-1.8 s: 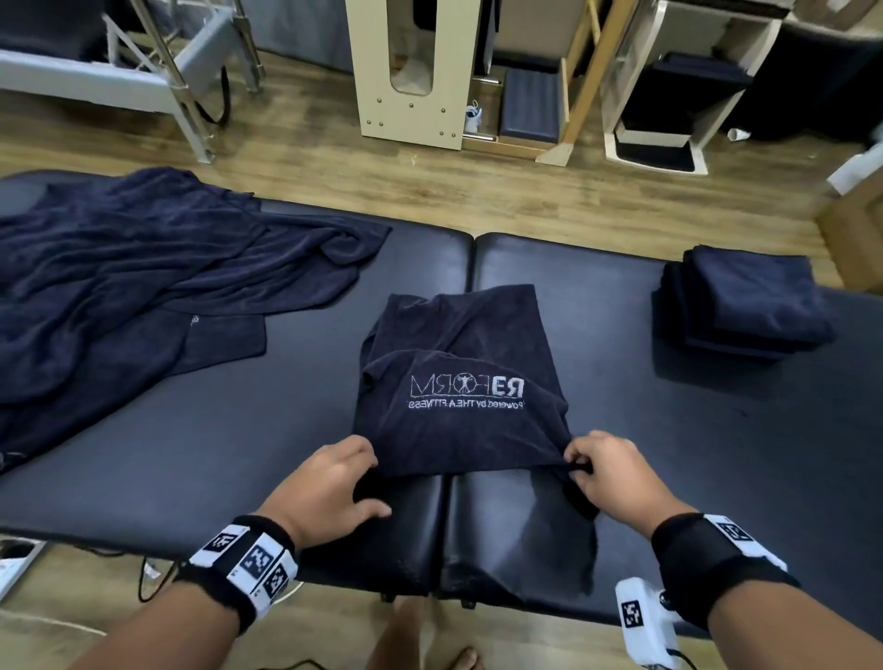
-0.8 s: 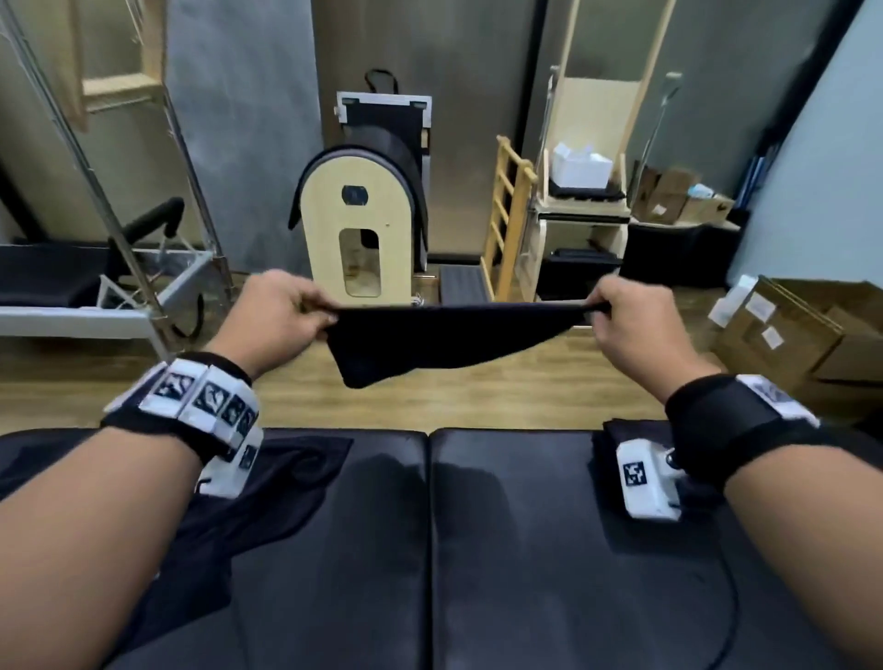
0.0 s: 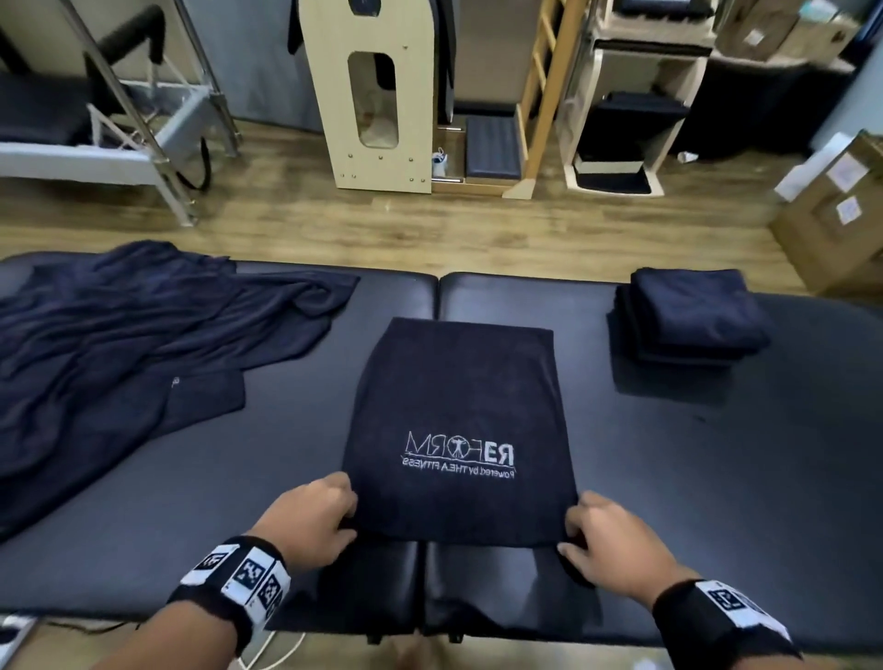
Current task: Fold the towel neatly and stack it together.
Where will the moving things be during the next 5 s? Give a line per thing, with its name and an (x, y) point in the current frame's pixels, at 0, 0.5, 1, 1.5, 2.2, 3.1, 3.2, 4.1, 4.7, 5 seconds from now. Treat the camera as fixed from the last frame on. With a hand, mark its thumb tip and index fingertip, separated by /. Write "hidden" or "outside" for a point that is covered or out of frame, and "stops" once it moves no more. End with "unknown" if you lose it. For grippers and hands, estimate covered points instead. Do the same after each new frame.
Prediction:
navy towel with white logo: (461, 431) (448, 424) (449, 411) (442, 405) (439, 401) (443, 410) (441, 408) (457, 429) (459, 377) (461, 365)
left hand: (352, 530)/(341, 526) (350, 359)/(362, 356) (391, 364)/(402, 347) (397, 357)/(408, 335) (392, 344)/(393, 330) (348, 321)/(364, 312) (373, 326)/(380, 319) (371, 545)/(369, 518) (366, 361)/(375, 361) (378, 312)/(385, 312)
right hand: (567, 547)/(585, 548) (490, 395)/(493, 393) (419, 363)/(428, 331) (398, 346)/(428, 350) (405, 343)/(417, 345) (419, 373)/(409, 331) (433, 370)/(434, 328) (549, 567)/(549, 534) (563, 377)/(561, 372) (550, 335)/(554, 326)

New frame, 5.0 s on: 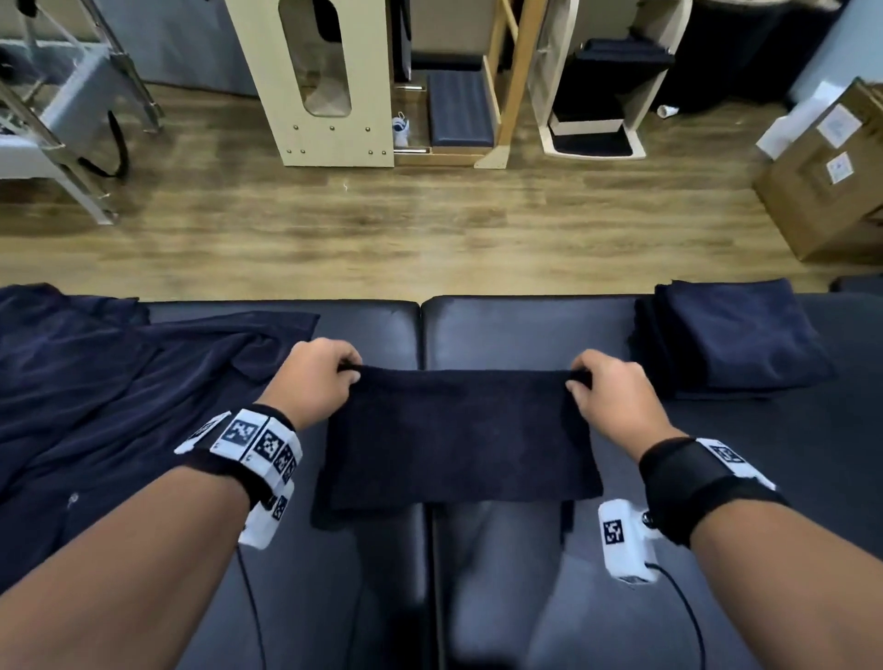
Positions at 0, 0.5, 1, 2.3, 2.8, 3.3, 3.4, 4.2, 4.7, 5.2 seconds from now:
navy towel with white logo: (462, 437) (451, 456) (485, 506) (493, 453) (489, 459) (499, 458) (511, 453) (704, 316) (689, 329) (718, 317)
left hand: (346, 374)/(356, 372) (351, 413)/(341, 405) (427, 640)/(429, 590) (446, 406)/(444, 409) (469, 469)/(439, 392) (465, 463)/(455, 407) (486, 469)/(472, 401) (760, 327)/(727, 258) (775, 358)/(699, 289) (607, 430)/(582, 425)
right hand: (571, 385)/(574, 372) (574, 436)/(572, 424) (532, 559)/(524, 547) (568, 400)/(570, 398) (535, 452)/(554, 407) (550, 468)/(553, 414) (569, 465)/(571, 411) (832, 305)/(833, 267) (786, 342)/(796, 301) (674, 459)/(650, 429)

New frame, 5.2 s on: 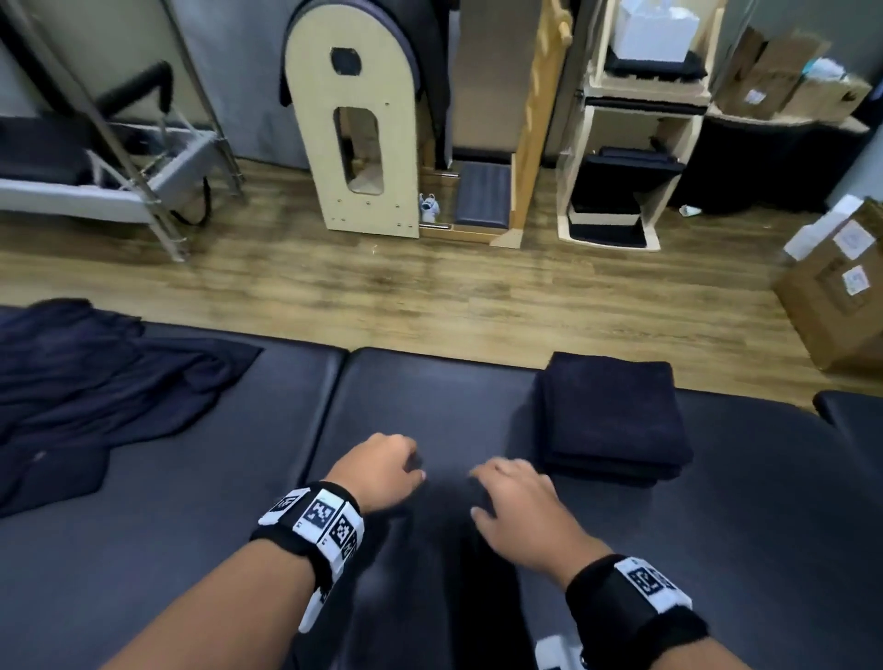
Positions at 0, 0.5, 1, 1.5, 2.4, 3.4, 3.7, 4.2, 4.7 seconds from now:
navy towel with white logo: hidden outside outside outside outside (9, 577) (31, 553) outside (167, 398)
left hand: (424, 472)/(414, 466) (38, 495)/(41, 484) outside outside outside (201, 496)/(182, 487) (125, 474)/(94, 469) outside (116, 172)/(144, 178)
right hand: (473, 507)/(471, 481) (207, 522)/(218, 514) (60, 520)/(79, 510) outside outside (250, 468)/(240, 481) (362, 427)/(368, 453) (405, 658)/(408, 664) (432, 264)/(442, 279)

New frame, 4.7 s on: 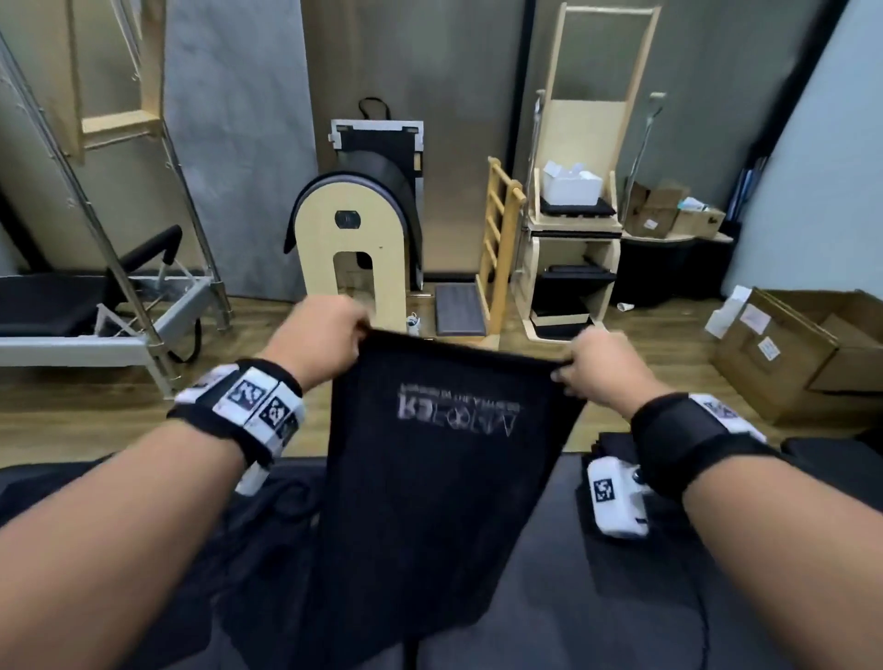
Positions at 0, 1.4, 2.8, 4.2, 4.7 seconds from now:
navy towel with white logo: (428, 490) outside (513, 617) (488, 551) (504, 631)
left hand: (350, 334)/(361, 336) outside (417, 514)/(417, 505) (386, 659)/(400, 651) (393, 661)/(399, 658)
right hand: (559, 373)/(567, 383) outside (564, 509)/(561, 505) (622, 650)/(615, 654) (635, 651)/(632, 645)

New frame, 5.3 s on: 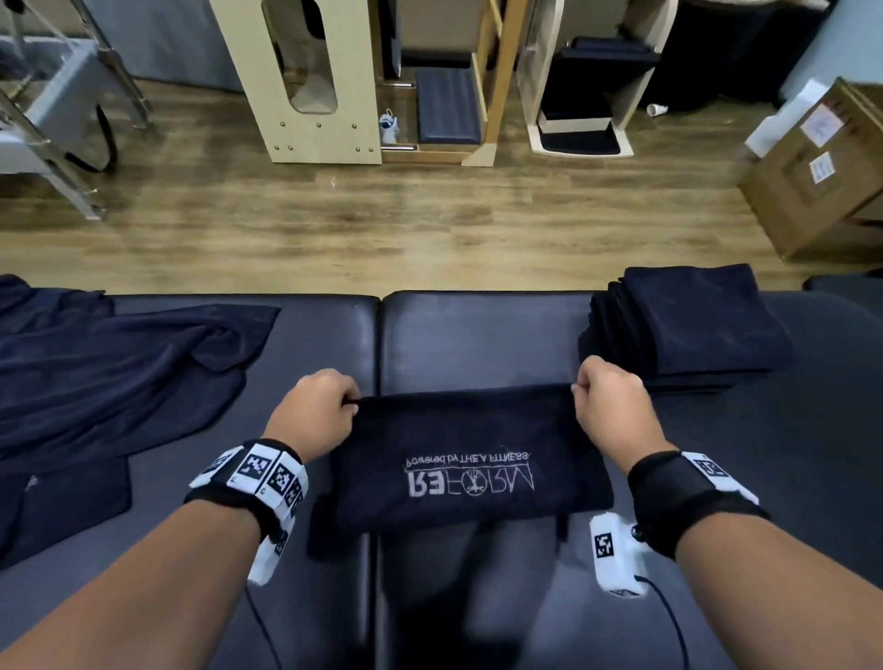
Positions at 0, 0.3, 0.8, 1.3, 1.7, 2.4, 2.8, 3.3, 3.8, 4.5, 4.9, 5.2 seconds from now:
navy towel with white logo: (466, 459) (465, 461) (465, 465) (484, 493) (482, 487) (487, 429) (479, 437) (488, 435) (486, 440) (668, 312) (656, 325) (645, 326)
left hand: (350, 406)/(356, 401) (360, 404)/(363, 396) (365, 524)/(367, 512) outside/(453, 637) (419, 638)/(438, 625) (441, 385)/(436, 387) (477, 459)/(463, 377) (470, 445)/(463, 384) (448, 457)/(459, 420) (692, 312)/(667, 269) (748, 340)/(679, 274) (724, 329)/(653, 272)
right hand: (582, 392)/(587, 393) (571, 441)/(575, 435) (514, 412)/(508, 389) (570, 668)/(555, 632) (581, 666)/(568, 647) (556, 371)/(563, 371) (507, 434)/(502, 400) (511, 438)/(524, 392) (536, 442)/(528, 387) (795, 292)/(791, 252) (744, 325)/(760, 294) (732, 321)/(750, 297)

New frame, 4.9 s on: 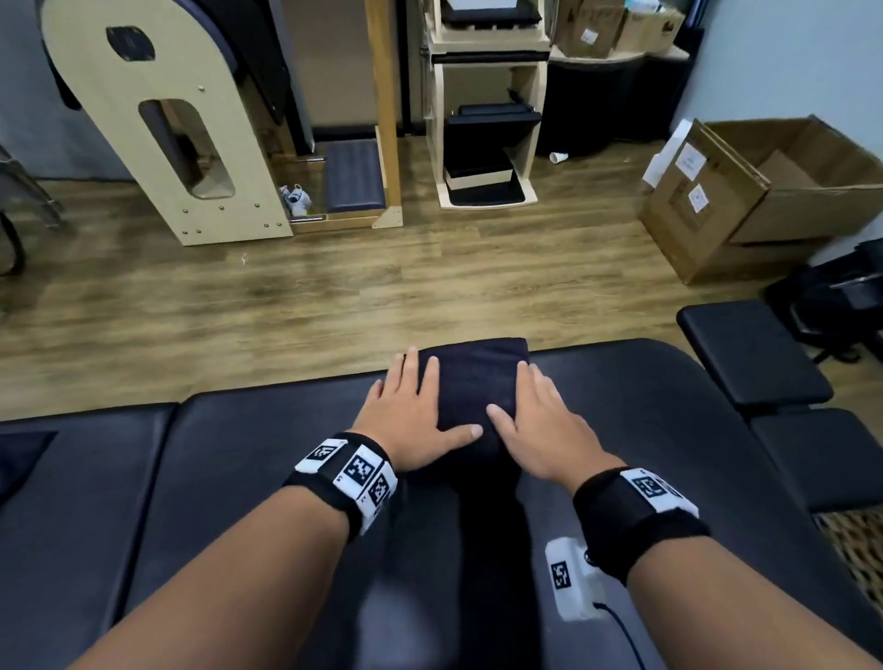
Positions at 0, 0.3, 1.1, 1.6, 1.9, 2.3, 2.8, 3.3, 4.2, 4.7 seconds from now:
navy towel with white logo: (473, 394) (465, 395) (500, 371) stops
left hand: (479, 427)/(432, 358) (457, 416)/(411, 357) outside outside outside outside outside outside outside unknown
right hand: (490, 406)/(522, 366) (483, 402)/(519, 368) outside/(199, 665) outside outside outside outside outside outside outside

